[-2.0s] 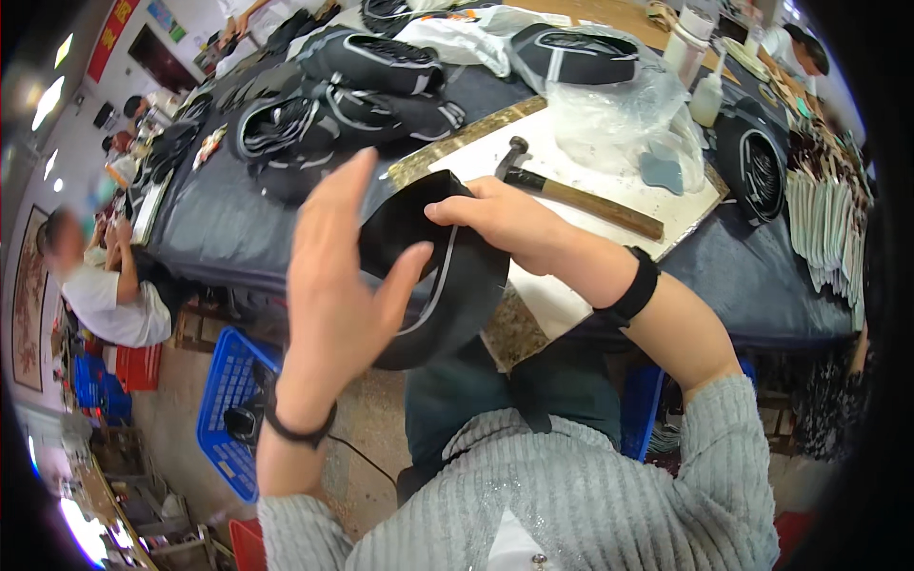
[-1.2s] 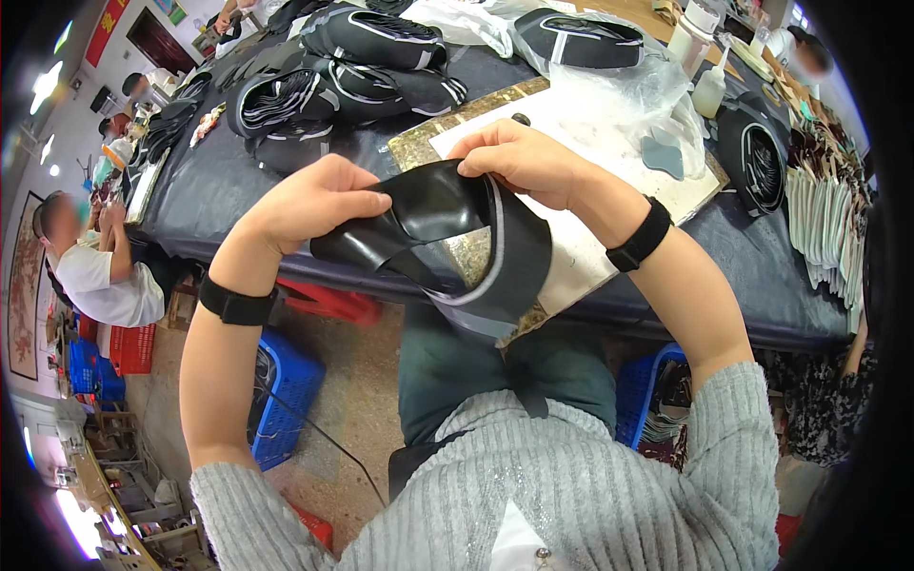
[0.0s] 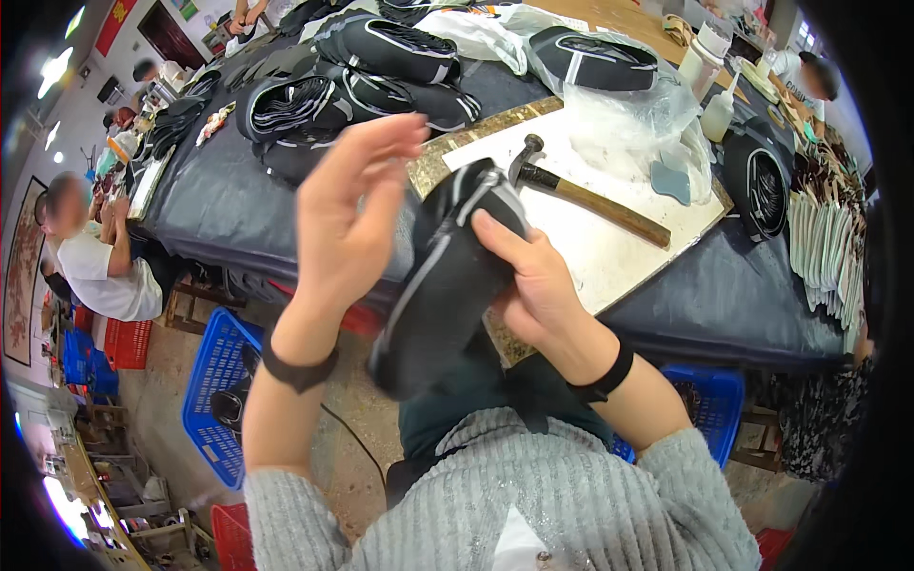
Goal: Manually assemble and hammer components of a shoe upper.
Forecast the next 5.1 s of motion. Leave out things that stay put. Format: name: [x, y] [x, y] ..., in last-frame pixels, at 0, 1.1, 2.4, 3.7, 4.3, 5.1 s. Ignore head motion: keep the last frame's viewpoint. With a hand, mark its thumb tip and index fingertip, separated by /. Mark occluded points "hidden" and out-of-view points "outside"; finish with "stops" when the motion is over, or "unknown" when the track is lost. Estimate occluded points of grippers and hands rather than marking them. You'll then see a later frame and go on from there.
black shoe upper with grey tape: [450, 278] [482, 258] [484, 265] [464, 288] [470, 282] [476, 319]
left hand: [402, 175]/[418, 143] [444, 267]/[448, 259] [450, 262]/[447, 258] [448, 253]/[456, 252] [466, 284]/[461, 280] [469, 298]/[469, 297]
right hand: [477, 222]/[460, 210] [477, 271]/[490, 211] [477, 269]/[482, 213] [486, 265]/[487, 207] [482, 286]/[483, 219] [483, 274]/[485, 260]

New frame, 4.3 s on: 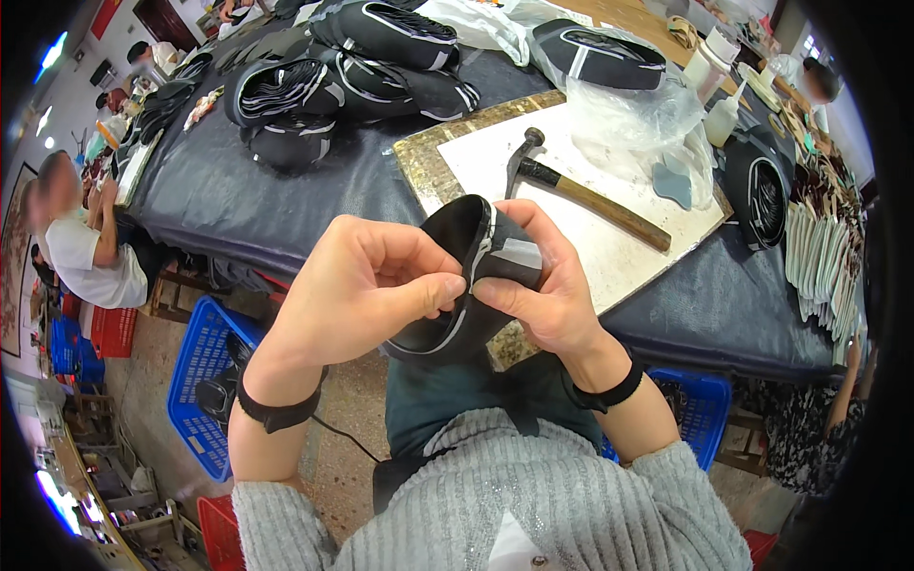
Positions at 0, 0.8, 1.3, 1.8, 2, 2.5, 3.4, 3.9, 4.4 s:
black shoe upper with grey tape: [464, 285] [469, 324] [465, 343] [466, 353] [465, 357] [456, 354] [381, 235] [485, 397] [511, 365]
left hand: [461, 288]/[455, 283] [463, 302]/[462, 300] [455, 321]/[454, 320] [456, 324]/[455, 330] [458, 328]/[460, 326] [448, 331]/[445, 335] [414, 374]/[431, 381] [476, 356]/[457, 362] [487, 335]/[475, 337]
right hand: [476, 290]/[480, 218] [478, 277]/[480, 261] [488, 306]/[480, 301] [486, 314]/[483, 308] [479, 314]/[481, 316] [479, 333]/[476, 319] [526, 338]/[526, 352] [531, 380]/[547, 388] [554, 184]/[549, 159]

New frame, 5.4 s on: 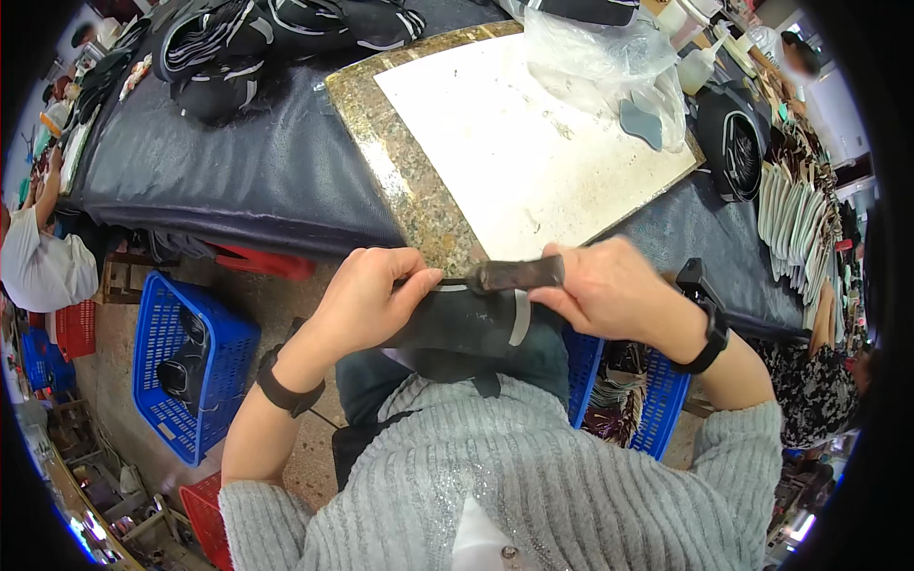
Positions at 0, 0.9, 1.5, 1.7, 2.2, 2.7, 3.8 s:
wooden-handled hammer: [526, 274] [585, 147] stops
black shoe upper with grey tape: [460, 321] [228, 217] [500, 268] [515, 176] [564, 215] [583, 231] [503, 266]
left hand: [432, 274]/[413, 283] [365, 170]/[345, 121] [411, 113]/[421, 101] [446, 86]/[457, 98] [489, 116]/[515, 117] [491, 128]/[531, 88] [477, 149]/[479, 168]
right hand: [532, 294]/[565, 272] [381, 120]/[391, 37] [495, 126]/[468, 105] [566, 106]/[542, 116] [616, 118]/[593, 151] [531, 158]/[494, 84] [539, 192]/[490, 168]

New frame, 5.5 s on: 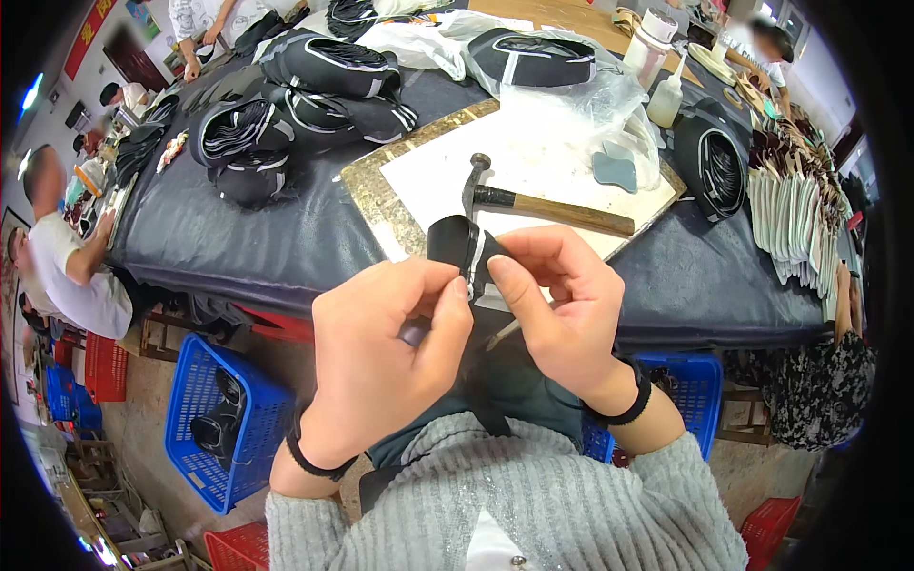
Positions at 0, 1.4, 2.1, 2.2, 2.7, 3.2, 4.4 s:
black shoe upper with grey tape: [464, 278] [445, 312] [470, 371] [462, 373] [578, 288] [778, 198] [705, 177]
left hand: [452, 290]/[449, 284] [414, 234]/[402, 238] [442, 295]/[417, 302] [447, 298]/[417, 304] [286, 408]/[287, 351] outside [683, 135]/[682, 131]
right hand: [497, 266]/[501, 249] [461, 267]/[453, 217] [488, 297]/[455, 280] [492, 299]/[453, 282] [668, 207]/[666, 192] [838, 168]/[840, 167] [705, 252]/[713, 230]

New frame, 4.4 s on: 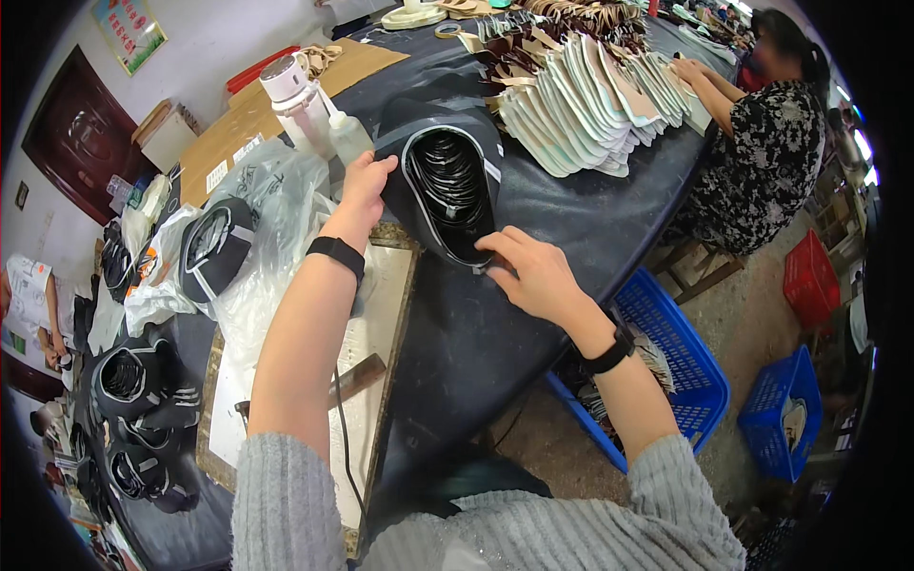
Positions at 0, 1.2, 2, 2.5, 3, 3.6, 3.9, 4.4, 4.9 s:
black shoe upper with grey tape: [443, 178] [441, 158] stops
black shoe upper with grey tape: hidden hidden [123, 473] [125, 474] [102, 462] [189, 508] [209, 514] [219, 527] [218, 515]
left hand: [392, 156]/[392, 149] [206, 309]/[181, 282] [157, 455]/[147, 462] [154, 463]/[147, 467] [78, 463]/[84, 468] [213, 535]/[206, 524] [231, 532]/[216, 529] [235, 549]/[226, 547] [204, 513]/[210, 514]
right hand: [494, 270]/[483, 243] [458, 250]/[456, 239] [374, 387]/[373, 381] [343, 427]/[342, 420] [326, 426]/[326, 424] [200, 495]/[196, 489] [234, 517]/[219, 501] [251, 543]/[242, 535] [230, 520]/[224, 513]

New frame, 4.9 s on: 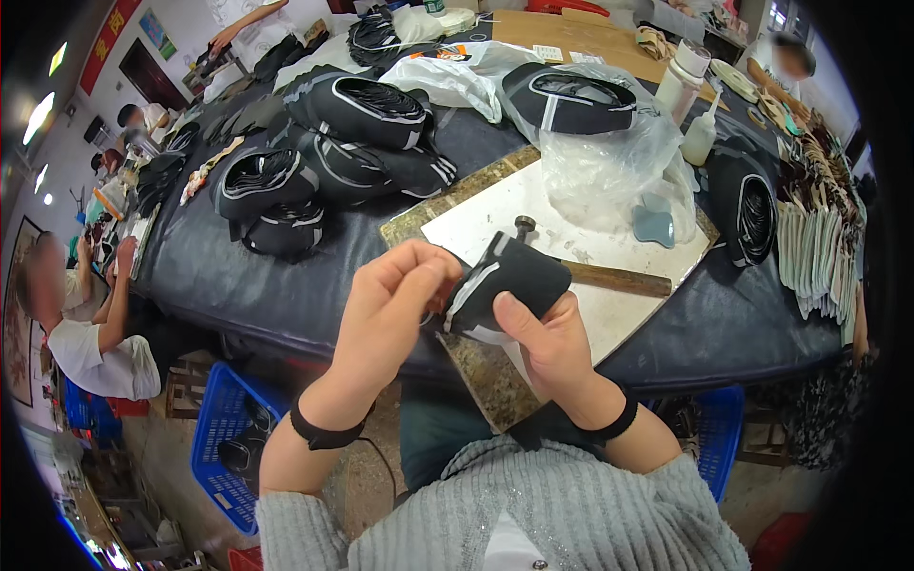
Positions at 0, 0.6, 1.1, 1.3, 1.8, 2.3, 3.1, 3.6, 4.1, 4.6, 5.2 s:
wooden-handled hammer: [593, 276] [593, 276] [593, 276] [593, 276] [593, 276] [593, 276] [593, 276] [593, 276] [573, 359] [574, 401] [574, 403]
black shoe upper with grey tape: [500, 290] [471, 319] [343, 471] [428, 439] [513, 415] [520, 415] [529, 412] [534, 408] [531, 409] [519, 417] [517, 414]
left hand: [451, 275]/[456, 282] [426, 347]/[424, 323] [313, 513]/[297, 476] [415, 463]/[407, 442] [490, 407]/[488, 392] [487, 414]/[494, 394] [488, 420]/[495, 399] [487, 422]/[496, 399] [483, 423]/[497, 398] [491, 421]/[497, 399] [493, 420]/[490, 403]
right hand: [496, 306]/[478, 293] [504, 383]/[489, 375] [344, 529]/[337, 500] [436, 468]/[433, 450] [540, 402]/[545, 390] [540, 400]/[517, 391] [547, 397]/[520, 398] [560, 310]/[540, 276] [573, 373]/[579, 354] [576, 409]/[583, 385] [567, 410]/[577, 385]

